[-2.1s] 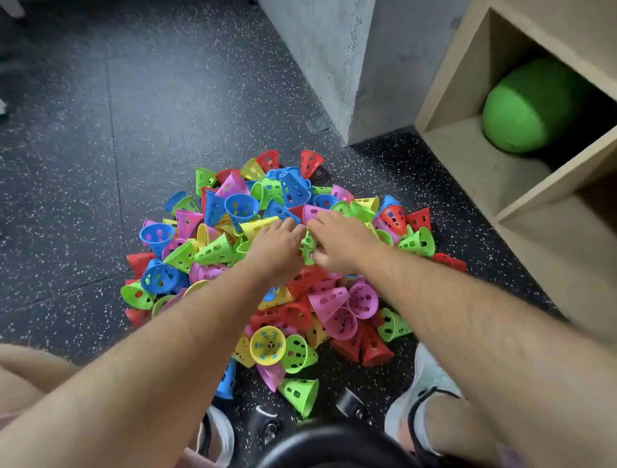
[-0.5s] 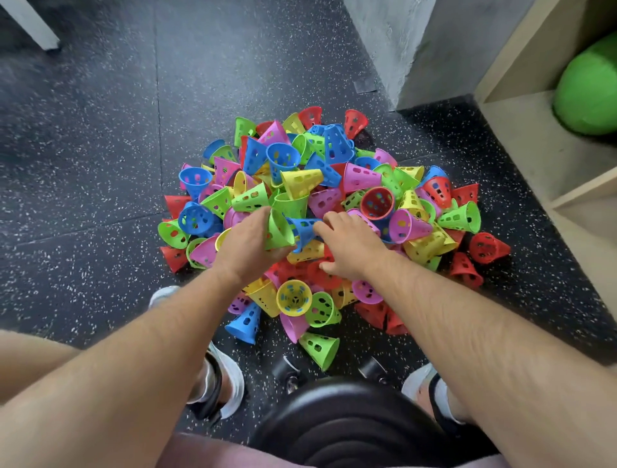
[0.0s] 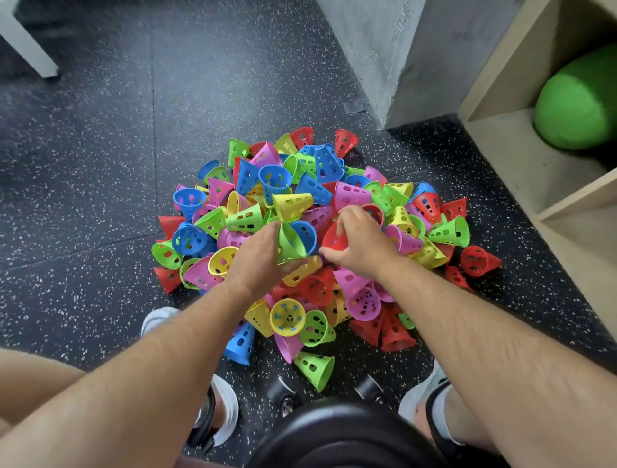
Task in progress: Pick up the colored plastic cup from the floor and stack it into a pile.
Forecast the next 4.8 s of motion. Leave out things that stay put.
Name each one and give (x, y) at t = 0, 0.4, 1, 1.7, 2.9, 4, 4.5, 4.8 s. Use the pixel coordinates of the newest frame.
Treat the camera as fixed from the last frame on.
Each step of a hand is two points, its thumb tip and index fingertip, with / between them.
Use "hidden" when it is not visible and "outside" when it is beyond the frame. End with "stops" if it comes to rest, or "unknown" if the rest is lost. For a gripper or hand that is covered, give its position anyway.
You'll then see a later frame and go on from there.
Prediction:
green cup (base of the cup stack): (289, 244) (302, 222) (254, 227) (251, 239) (280, 233) (266, 245) (272, 232) (279, 223)
red cup: (335, 237) (328, 196) (261, 214) (257, 226) hidden hidden hidden hidden
yellow cup: (292, 206) (292, 206) (286, 207) (287, 213) (287, 222) hidden hidden hidden
blue cup: (304, 236) (304, 236) (304, 236) (304, 236) (317, 244) (275, 232) (279, 218) hidden
green cup: hidden hidden hidden hidden hidden (300, 232) (294, 192) (288, 207)
left hand: (309, 258)/(282, 224) (317, 232)/(297, 202) (273, 235)/(243, 199) (269, 243)/(240, 209) (293, 242)/(273, 201) (281, 253)/(260, 216) (289, 237)/(271, 206) (297, 226)/(279, 197)
right hand: (322, 251)/(342, 237) (319, 195)/(338, 185) (285, 214)/(282, 185) (276, 230)/(286, 201) (305, 258)/(319, 218) (309, 229)/(313, 232) (312, 196)/(311, 193) (320, 192)/(310, 175)

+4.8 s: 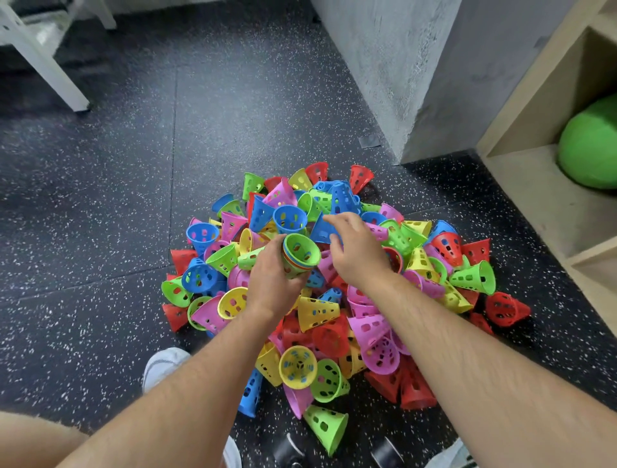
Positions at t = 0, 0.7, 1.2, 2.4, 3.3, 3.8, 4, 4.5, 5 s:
green cup (base of the cup stack): (292, 266) (293, 269) (295, 271) (294, 279) (264, 314) (284, 289) (298, 290) (323, 300) (317, 303)
blue cup: (323, 230) (329, 211) (302, 254) hidden hidden hidden hidden hidden hidden
pink cup: (326, 265) (326, 265) (333, 261) (304, 260) (272, 300) (282, 275) hidden hidden hidden
yellow cup: (316, 313) (316, 313) (316, 313) (316, 313) (300, 302) (301, 265) (306, 275) (334, 288) (328, 289)
left hand: (310, 270)/(293, 240) (310, 272)/(290, 243) (313, 272)/(295, 245) (312, 282)/(296, 253) (282, 318)/(269, 289) (305, 294)/(289, 265) (318, 295)/(302, 267) (339, 309)/(328, 277) (334, 309)/(321, 279)
right hand: (335, 236)/(326, 218) (325, 220)/(339, 217) (331, 248)/(329, 230) (292, 269)/(307, 247) (304, 317)/(301, 290) (295, 280)/(314, 262) (318, 286)/(334, 262) (350, 304)/(354, 267) (343, 308)/(357, 277)

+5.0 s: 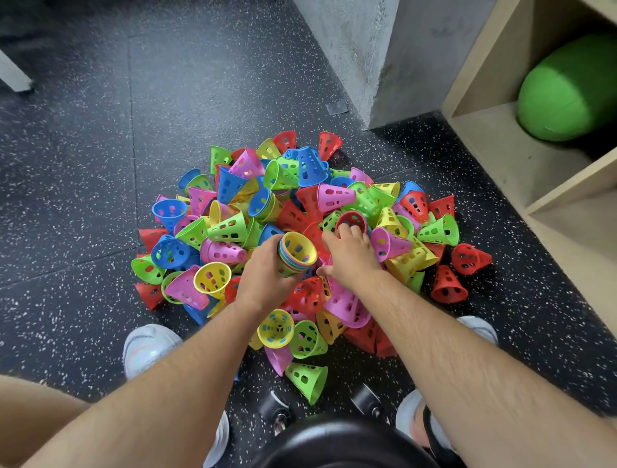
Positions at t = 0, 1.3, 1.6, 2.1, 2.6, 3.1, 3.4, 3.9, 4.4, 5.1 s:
green cup (base of the cup stack): (289, 264) (305, 259) (303, 255) (298, 253) (306, 258) (312, 258) (304, 258) (302, 260) (301, 258) (299, 225)
red cup: (351, 223) (344, 235) (346, 219) (334, 205) (317, 242) (322, 244) (313, 243) (312, 245) (312, 244) hidden
pink cup: (389, 245) (389, 245) (389, 245) (389, 245) (366, 243) (367, 231) (360, 229) (353, 237) (341, 210) (307, 216)
left hand: (305, 269)/(291, 241) (321, 266)/(306, 236) (319, 264)/(306, 234) (316, 260)/(303, 233) (320, 268)/(309, 237) (322, 271)/(315, 239) (316, 271)/(306, 240) (316, 271)/(303, 241) (312, 272)/(302, 241) (311, 236)/(299, 211)
right hand: (316, 269)/(328, 239) (342, 249)/(346, 234) (336, 235)/(355, 212) (320, 209)/(332, 199) (359, 243)/(360, 228) (356, 239)/(379, 221) (354, 238)/(373, 220) (351, 252)/(362, 217) (332, 207)/(352, 199) (312, 194)/(335, 168)

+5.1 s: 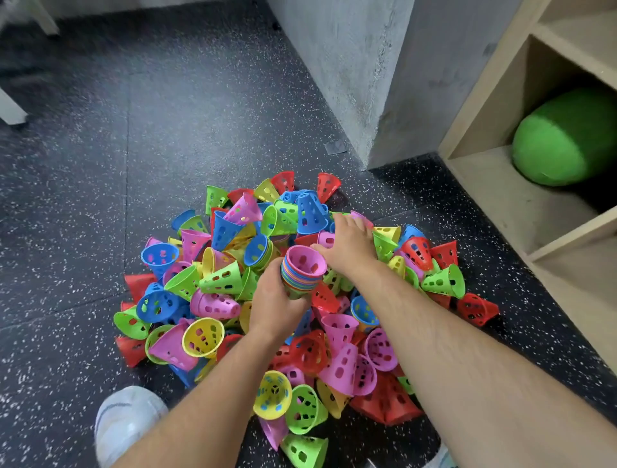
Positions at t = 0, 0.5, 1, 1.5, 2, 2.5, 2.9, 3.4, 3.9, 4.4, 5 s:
green cup (base of the cup stack): (298, 280) (297, 270) (295, 277) (293, 272) (282, 257) (289, 259) (292, 263) (289, 272) (298, 308) (297, 328) (297, 326)
pink cup: (327, 239) (336, 243) (320, 236) (301, 254) (291, 241) (297, 242) (299, 242) hidden hidden hidden hidden
blue cup: (310, 213) (310, 213) (310, 213) (310, 213) (310, 220) (329, 206) (321, 207) (300, 253) (307, 290) (307, 310) hidden
pink cup: (338, 329) (338, 329) (338, 329) (338, 329) (338, 329) (338, 329) (338, 329) (338, 329) (338, 329) (337, 322) (306, 309)
left hand: (310, 291)/(298, 264) (308, 283)/(295, 258) (311, 289)/(294, 260) (308, 284)/(289, 257) (293, 272)/(276, 242) (300, 273)/(282, 242) (307, 279)/(288, 245) (309, 288)/(288, 254) (315, 322)/(296, 291) (315, 343)/(296, 310) (315, 341)/(292, 312)
right hand: (312, 244)/(335, 216) (318, 249)/(336, 225) (315, 223)/(333, 217) (319, 225)/(333, 207) (306, 228)/(312, 207) (325, 220)/(346, 212) (308, 229)/(329, 192) (283, 271)/(304, 233) (342, 297)/(340, 297) (338, 309)/(341, 314) (340, 311)/(339, 294)

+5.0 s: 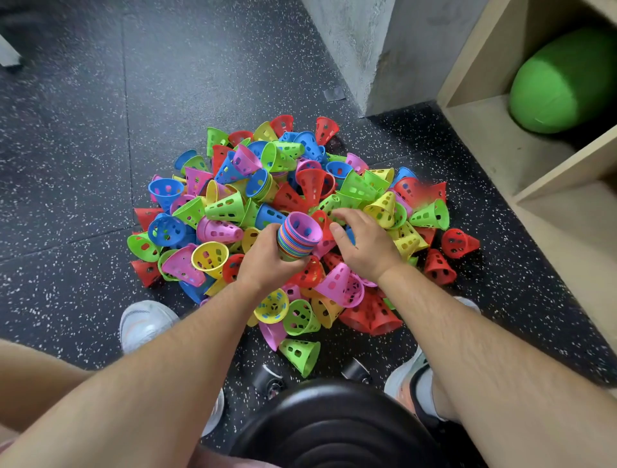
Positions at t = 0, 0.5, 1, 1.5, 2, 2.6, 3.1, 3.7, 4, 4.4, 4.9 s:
green cup (base of the cup stack): (294, 244) (298, 264) (295, 248) (294, 238) (291, 238) (307, 244) (318, 246) (303, 241) (303, 239) (317, 259) (312, 258)
pink cup: (303, 230) (309, 250) (303, 234) hidden hidden hidden hidden hidden hidden hidden hidden
pink cup: (335, 284) (332, 292) (330, 199) (301, 222) (299, 221) hidden hidden hidden hidden hidden hidden
red cup: (320, 230) (320, 230) (320, 230) (324, 223) (332, 190) (316, 231) (327, 233) (311, 226) hidden hidden hidden
blue cup nested in a yellow cup: (357, 240) (357, 240) (357, 240) hidden hidden (356, 241) (356, 240) (333, 194) (316, 222) (332, 249) (325, 247)
pink cup: (368, 270) (368, 270) (368, 270) (368, 270) (368, 270) (368, 270) (368, 270) (368, 270) (368, 270) (364, 270) (368, 236)
left hand: (310, 256)/(290, 233) (312, 278)/(295, 249) (311, 260)/(292, 236) (310, 249)/(288, 228) (308, 248)/(285, 227) (322, 258)/(302, 232) (333, 260)/(313, 235) (318, 255)/(296, 233) (317, 257)/(296, 232) (326, 279)/(312, 250) (322, 279)/(307, 248)
right hand: (333, 227)/(332, 215) (325, 309)/(328, 276) (337, 189)/(332, 195) (329, 221)/(321, 208) (327, 200)/(336, 204) (355, 238)/(365, 223) (348, 253)/(354, 245) (354, 199)/(354, 195) (345, 218)/(341, 207) (374, 296)/(358, 251) (357, 242)/(372, 213)

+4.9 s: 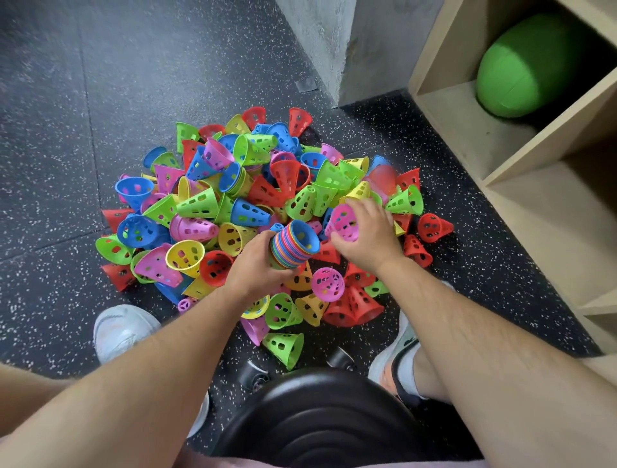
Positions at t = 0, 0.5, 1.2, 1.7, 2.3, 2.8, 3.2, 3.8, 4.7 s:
green cup (base of the cup stack): (289, 249) (285, 245) (278, 247) (259, 234) (260, 238) (251, 223) (244, 223) (243, 223) (253, 213)
pink cup: (343, 223) (300, 231) (292, 234) hidden hidden hidden hidden hidden hidden
pink cup: (328, 285) (328, 285) (339, 221) (270, 213) (273, 222) hidden hidden hidden hidden
red cup: (327, 253) (327, 253) (327, 253) (318, 237) (308, 219) (261, 202) (255, 203) (255, 204) (262, 196)
blue cup: hidden hidden hidden hidden hidden (274, 243) (271, 239) (279, 235) (267, 169)
left hand: (301, 269)/(283, 239) (293, 265)/(278, 236) (288, 270)/(270, 241) (278, 248)/(252, 230) (275, 257)/(251, 233) (269, 239)/(242, 217) (264, 238)/(236, 217) (263, 238)/(236, 217) (274, 231)/(245, 206)
right hand: (333, 230)/(346, 200) (319, 229)/(326, 226) (318, 230)/(343, 220) (297, 219)/(299, 219) (293, 231)/(313, 213) (285, 186)/(287, 186) (269, 241)/(270, 213) (281, 242)/(287, 224) (278, 184)/(259, 143)

